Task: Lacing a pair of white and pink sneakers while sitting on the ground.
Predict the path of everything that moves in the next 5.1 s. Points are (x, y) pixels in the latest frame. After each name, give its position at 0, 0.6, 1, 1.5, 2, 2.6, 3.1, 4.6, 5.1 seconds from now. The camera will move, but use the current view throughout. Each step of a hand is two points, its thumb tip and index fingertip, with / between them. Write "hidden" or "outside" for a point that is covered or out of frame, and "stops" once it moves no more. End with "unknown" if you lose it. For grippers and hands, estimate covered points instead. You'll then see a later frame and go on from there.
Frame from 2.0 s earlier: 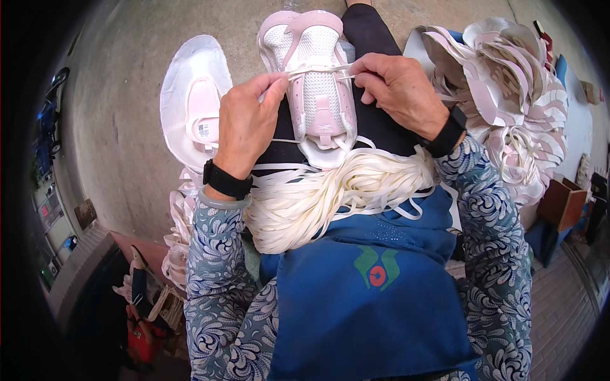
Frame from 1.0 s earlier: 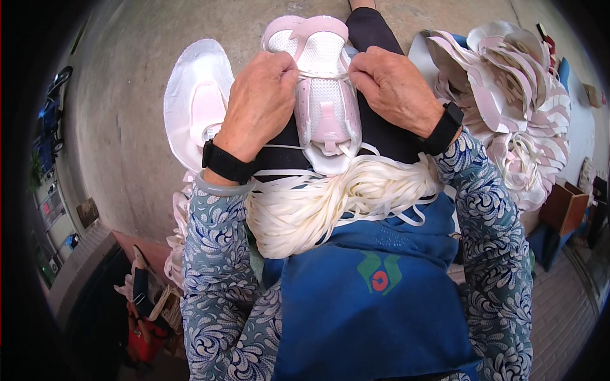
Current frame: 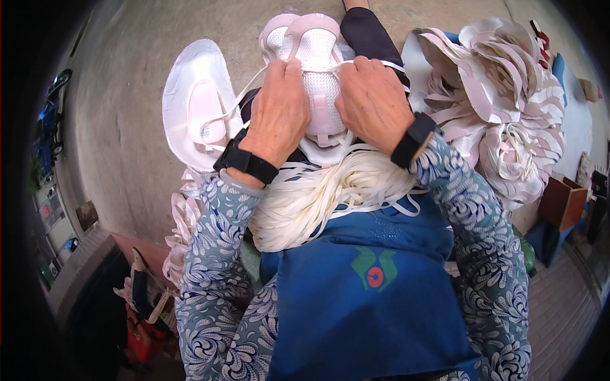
white and pink sneaker upper: (321, 90) (318, 88) (317, 73) (311, 60) (318, 85) stops
flat white shoelace: (320, 70) (315, 65) (314, 65) (294, 72) (300, 73) (306, 78) hidden (317, 70) (319, 71)
left hand: (297, 87)/(297, 59) (294, 84)/(293, 67) (301, 86)/(294, 65) (287, 75)/(286, 65) (292, 35)/(272, 23) (308, 27)/(288, 28) (306, 22)/(291, 23) (292, 68)/(295, 68) (297, 71)/(301, 66)
right hand: (341, 93)/(349, 80) (340, 91)/(336, 82) (289, 140)/(281, 130) (307, 85)/(312, 79) (326, 176)/(335, 173) (423, 92)/(416, 106) unknown

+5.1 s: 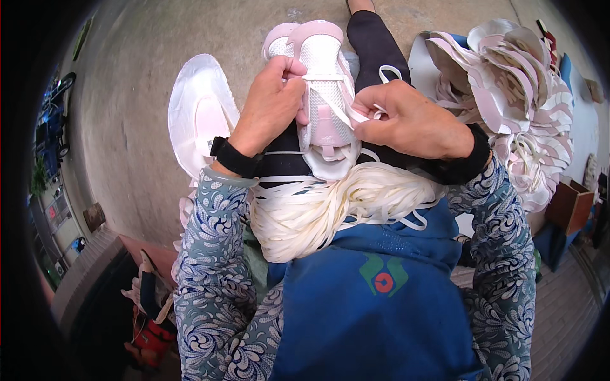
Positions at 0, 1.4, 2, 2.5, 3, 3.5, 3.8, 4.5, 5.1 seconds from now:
flat white shoelace: (324, 84) (288, 131) (316, 117) (317, 110) (310, 112) (325, 118) (286, 101) (301, 111) (323, 90)
left hand: (302, 83)/(306, 77) (157, 155)/(177, 161) (330, 232)/(337, 243) (303, 121)/(324, 122) (301, 134)/(305, 118) (315, 158)/(329, 172) (166, 188)/(172, 183) (98, 223)/(98, 205) (279, 89)/(281, 88)
right hand: (366, 128)/(370, 125) (435, 263)/(413, 247) (312, 154)/(311, 160) (308, 182)/(313, 183) (350, 143)/(339, 135) (341, 142)/(341, 140) (430, 86)/(424, 101) (568, 107)/(560, 86) (398, 108)/(394, 102)

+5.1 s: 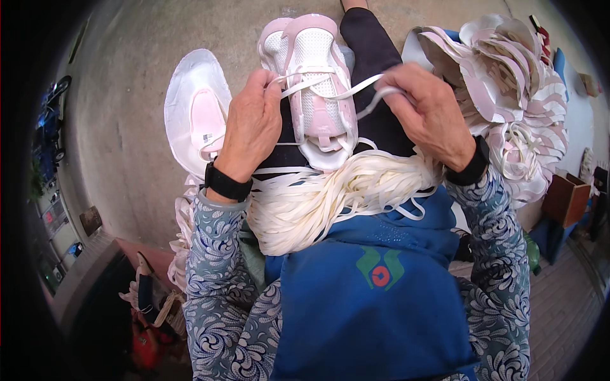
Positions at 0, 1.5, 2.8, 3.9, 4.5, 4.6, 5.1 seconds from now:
left hand: (274, 81)/(276, 81) (283, 77)/(281, 88) (283, 85)/(279, 88) (303, 104)/(292, 79) (296, 89)/(296, 76) (294, 89)/(298, 74) (304, 89)/(301, 83)
right hand: (391, 97)/(387, 92) (348, 97)/(347, 88) (365, 95)/(366, 95) (344, 85)/(356, 80) (354, 93)/(353, 77) (350, 98)/(346, 82) (330, 96)/(329, 86)

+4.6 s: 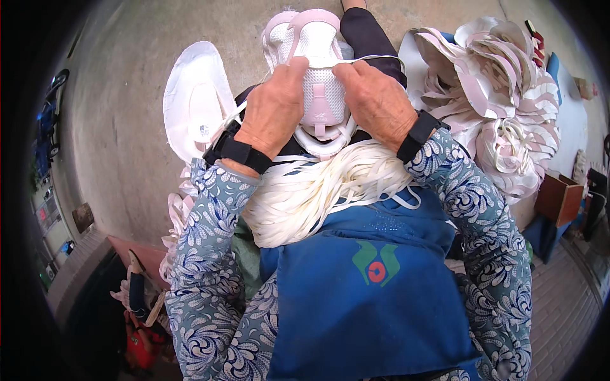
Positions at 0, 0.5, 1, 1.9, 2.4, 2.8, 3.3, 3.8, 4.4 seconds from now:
flat white shoelace: (321, 67) (316, 68) (309, 70) (339, 98) (354, 91) (357, 56) (313, 77) (318, 69) (302, 78)
left hand: (295, 80)/(299, 65) (305, 79)/(303, 73) (360, 187)/(356, 165) (414, 279)/(417, 271) (317, 40)/(291, 28) (314, 28)/(295, 31) (303, 71)/(296, 77) (294, 59)/(296, 63) (305, 87)/(314, 98)
right hand: (348, 90)/(345, 75) (330, 86)/(330, 76) (346, 95)/(343, 109) (346, 129)/(323, 148) (359, 149)/(352, 163) (418, 179)/(400, 219) (287, 215)/(302, 208) (350, 234)/(350, 241) (314, 170)/(324, 163)

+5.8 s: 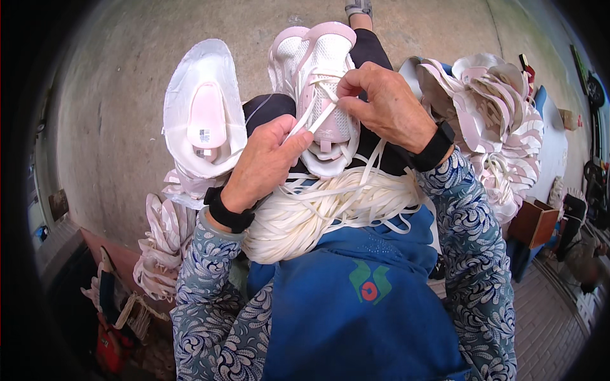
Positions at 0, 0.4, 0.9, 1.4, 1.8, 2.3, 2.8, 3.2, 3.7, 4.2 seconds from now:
flat white shoelace: (324, 98) (324, 99) (317, 103) (319, 108) (317, 102) (327, 106) (336, 101) (337, 100) (333, 98) (323, 102)
left hand: (313, 131)/(304, 145) (302, 135)/(294, 148) (269, 155)/(268, 163) (296, 162)/(290, 176) (280, 168)/(276, 181) (288, 159)/(286, 178) (309, 105)/(308, 104) (312, 78)/(307, 79) (309, 82)/(303, 94) (306, 127)/(303, 102)
right hand: (341, 102)/(348, 94) (349, 88)/(352, 87) (337, 94)/(347, 84) (331, 94)/(338, 87) (353, 83)/(359, 88) (349, 94)/(359, 88) (334, 130)/(331, 144) (343, 131)/(338, 141) (338, 147)/(328, 159) (287, 210)/(295, 206)

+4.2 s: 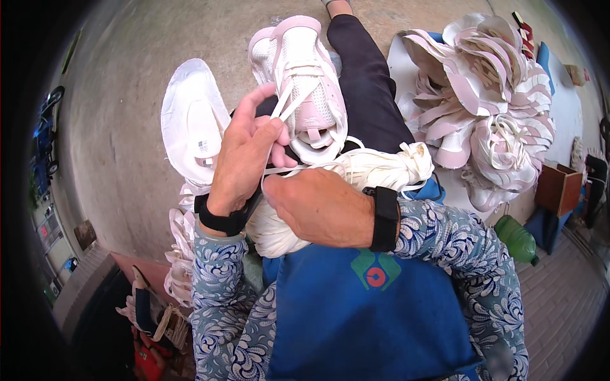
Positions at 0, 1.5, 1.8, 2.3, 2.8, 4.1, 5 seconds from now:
flat white shoelace: (295, 93) (308, 99) (310, 98) (312, 96) (313, 97) (307, 92) (307, 86)
left hand: (283, 121)/(281, 98) (340, 197)/(340, 214) (344, 198)/(342, 216) (350, 198)/(345, 214) (350, 201)/(345, 216) (257, 175)/(267, 197) (111, 233)/(109, 224)
right hand: (279, 202)/(287, 198) (306, 116)/(297, 124) (303, 117)/(294, 126) (306, 117)/(297, 126) (308, 117)/(298, 131) (349, 103)/(338, 112) (402, 71)/(398, 81)

